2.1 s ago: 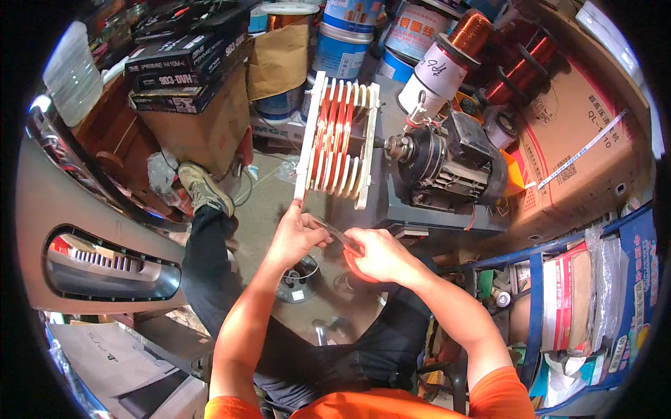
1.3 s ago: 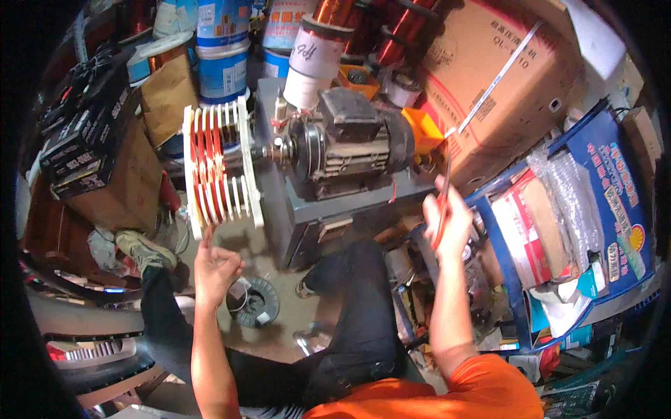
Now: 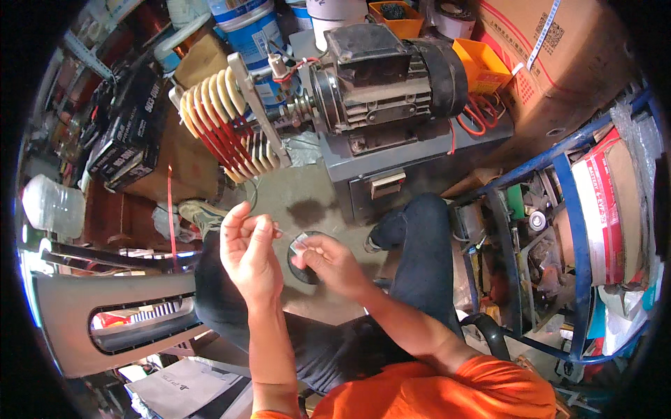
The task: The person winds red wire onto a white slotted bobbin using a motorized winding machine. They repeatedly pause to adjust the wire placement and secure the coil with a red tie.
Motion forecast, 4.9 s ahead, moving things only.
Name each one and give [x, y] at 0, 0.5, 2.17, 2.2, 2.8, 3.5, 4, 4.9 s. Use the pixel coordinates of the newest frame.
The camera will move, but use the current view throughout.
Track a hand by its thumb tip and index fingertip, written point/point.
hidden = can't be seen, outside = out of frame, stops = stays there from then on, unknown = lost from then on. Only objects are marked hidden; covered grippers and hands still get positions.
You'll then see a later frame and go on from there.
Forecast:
white slotted bobbin with red wire coils: [225, 128] [225, 128] [215, 145] [215, 144] [213, 144] [215, 143] [217, 142] [204, 141]
thin white wire sleeve: [287, 236] [365, 153] [343, 187] stops
thin red wire strand: [170, 204] hidden hidden hidden hidden [243, 93] hidden hidden
winder spindle with white crossbar: [259, 111] [259, 111] [255, 130] [255, 130] [256, 133] [258, 134] [254, 127] [234, 112]
left hand: [262, 223]/[244, 203] [339, 174]/[330, 167] [250, 193]/[216, 157] [255, 194]/[218, 161] [261, 175]/[245, 165] [256, 167]/[241, 164] [260, 173]/[246, 167] [244, 168]/[229, 156]
right hand: [303, 258]/[296, 246] [383, 157]/[379, 165] [295, 252]/[289, 248] [300, 263]/[295, 259] [354, 341]/[349, 335] [282, 25]/[239, 4] [202, 257]/[182, 245] [248, 171]/[248, 169]

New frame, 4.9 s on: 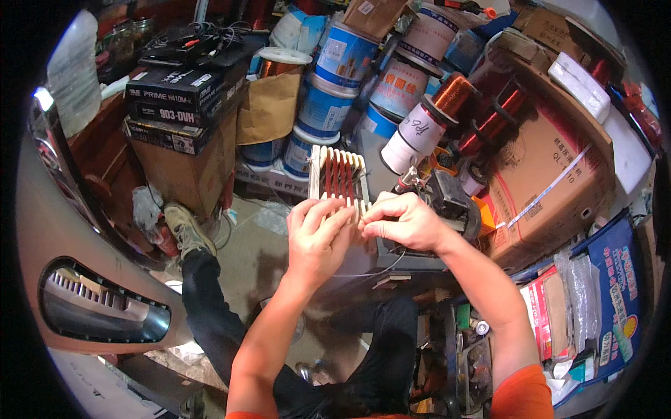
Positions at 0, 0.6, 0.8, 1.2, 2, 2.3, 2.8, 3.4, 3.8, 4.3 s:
white slotted bobbin with red wire coils: [335, 186] [337, 181] [338, 180] [340, 181] [338, 195] [341, 194] [340, 190] [339, 192] [346, 183] [348, 195]
winder spindle with white crossbar: [364, 189] [364, 189] [364, 189] [364, 189] hidden hidden [366, 183] [366, 196] [388, 183] hidden
left hand: [344, 226]/[350, 212] [350, 228]/[353, 211] [352, 232]/[349, 215] [352, 236]/[351, 220] [335, 217]/[321, 181] [330, 215]/[326, 193] [329, 222]/[330, 208] [323, 230]/[303, 199] [291, 183]/[296, 179] [301, 195]/[304, 188]
right hand: [367, 233]/[363, 231] [363, 231]/[354, 221] [360, 232]/[353, 222] [364, 238]/[359, 229] [364, 187]/[355, 159] [376, 187]/[379, 182] [360, 205]/[357, 207] [373, 212]/[378, 198] [373, 194]/[390, 162] [366, 220]/[383, 183]

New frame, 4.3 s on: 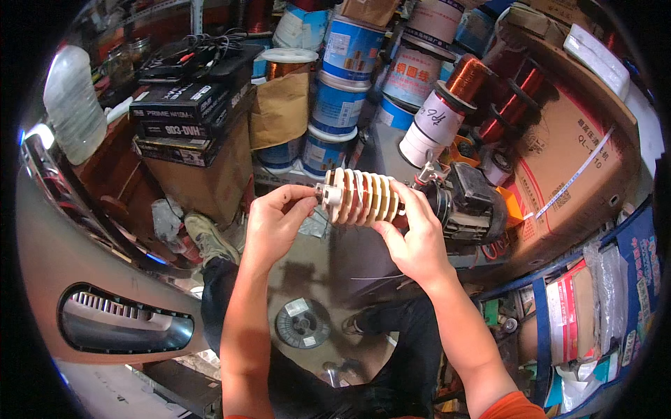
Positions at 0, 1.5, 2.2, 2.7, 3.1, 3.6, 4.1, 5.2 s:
white slotted bobbin with red wire coils: [360, 198] [359, 183] [359, 205] [363, 197] [365, 184] [361, 179] [370, 181] [358, 175]
thin red wire strand: hidden hidden hidden [401, 284] [398, 270] [406, 310] hidden hidden
winder spindle with white crossbar: hidden [402, 181] [396, 225] [406, 206] [405, 180] [389, 179] [408, 176] hidden
left hand: [311, 201]/[313, 194] [316, 178]/[317, 175] [348, 235]/[333, 195] [351, 222]/[331, 192] [348, 203]/[338, 190] [355, 196]/[343, 186] [359, 218]/[358, 209] [353, 204]/[353, 194]
right hand: [380, 224]/[396, 183] [344, 260]/[337, 245] [481, 251]/[479, 242] [468, 340]/[456, 329] [473, 351]/[457, 342] [477, 386]/[462, 381] [447, 90]/[431, 60] [347, 205]/[333, 189]

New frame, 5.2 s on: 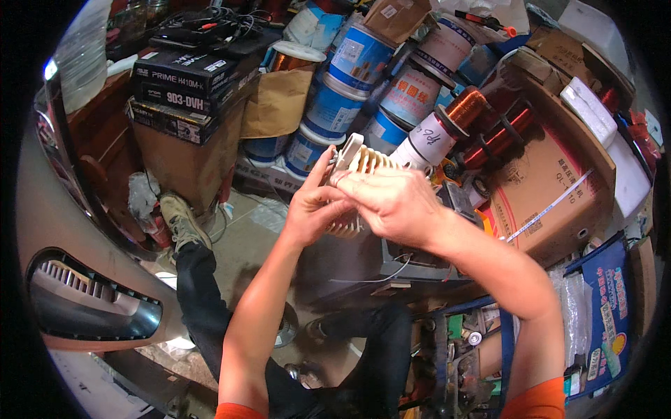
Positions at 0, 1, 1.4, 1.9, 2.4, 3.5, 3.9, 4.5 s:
white slotted bobbin with red wire coils: [359, 178] [363, 178] [364, 181] [309, 183] [288, 174] [306, 178] [301, 181] [320, 186]
small metal wrench: hidden hidden hidden hidden hidden hidden [476, 251] [515, 257]
winder spindle with white crossbar: hidden [400, 169] [400, 169] [356, 194] [331, 191] [352, 192] [347, 194] [363, 199]
left hand: [349, 206]/[351, 195] [348, 207]/[348, 193] [343, 197]/[342, 199] [285, 192]/[284, 184] [269, 180]/[274, 179] [286, 183]/[289, 186] [280, 187]/[286, 185] [295, 191]/[299, 194]
right hand: [354, 204]/[343, 186] [357, 194]/[344, 191] [353, 196]/[354, 194] [519, 250]/[514, 247] [461, 261]/[462, 262] [456, 249]/[461, 250] [477, 253]/[480, 252] [521, 272]/[521, 268]

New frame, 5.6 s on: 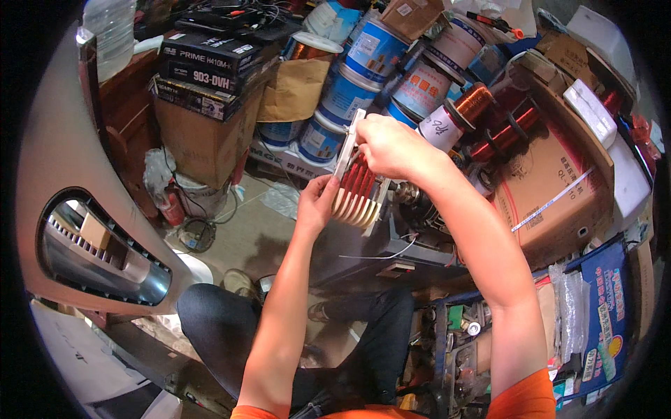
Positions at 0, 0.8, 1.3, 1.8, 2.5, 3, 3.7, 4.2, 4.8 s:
white slotted bobbin with red wire coils: [359, 180] [358, 179] [365, 170] [358, 178] [340, 171] [341, 170] [334, 172] [324, 167] [333, 179]
winder spindle with white crossbar: [382, 197] [381, 198] [384, 193] [387, 187] [371, 185] [373, 182] [376, 181] [378, 178] [373, 190]
left hand: [333, 179]/[335, 179] [332, 182]/[335, 182] [331, 188]/[333, 185] [340, 169]/[337, 168] [332, 169]/[332, 161] [330, 161]/[330, 158] [326, 134]/[319, 141] [308, 182]/[303, 189] [318, 148]/[324, 143]
right hand: [367, 147]/[366, 143] [369, 160]/[363, 149] [348, 188]/[350, 185] [504, 162]/[506, 161] [466, 245]/[469, 242] [403, 211]/[383, 211] [390, 201]/[372, 207] stops

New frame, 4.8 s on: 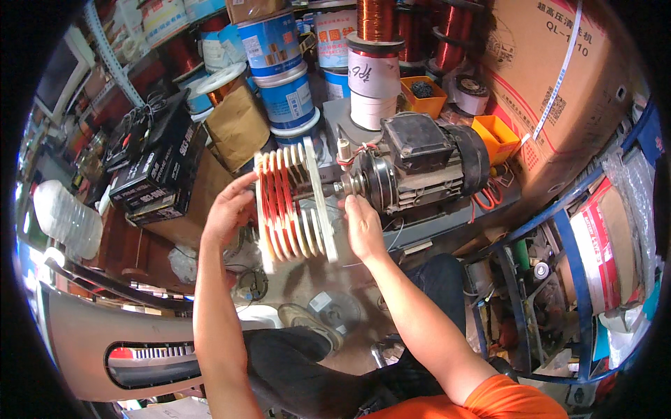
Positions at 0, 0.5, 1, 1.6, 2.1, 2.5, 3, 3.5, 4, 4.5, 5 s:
white slotted bobbin with red wire coils: [287, 205] [280, 196] [285, 211] [283, 207] [283, 192] [287, 196] [279, 201] [222, 222] [415, 322] [452, 340] [453, 333]
winder spindle with white crossbar: [320, 199] [316, 187] [325, 206] [323, 201] [315, 184] [317, 194] stops
left hand: [251, 192]/[258, 180] [244, 210]/[250, 195] [257, 227]/[255, 197] [240, 195]/[261, 183] [279, 220]/[274, 183] [289, 220]/[280, 186] [279, 215]/[274, 192] [215, 231]/[214, 212] [417, 355]/[399, 305] [439, 315]/[437, 305] [435, 330]/[428, 330]
right hand: [350, 197]/[346, 209] [350, 198]/[344, 205] [352, 197]/[344, 206] [350, 204]/[355, 202] [344, 203]/[352, 177] [352, 229]/[353, 210] [352, 244]/[357, 241] [354, 265]/[355, 261] [462, 279]/[428, 265] [479, 309]/[467, 302] [480, 307]/[471, 299]

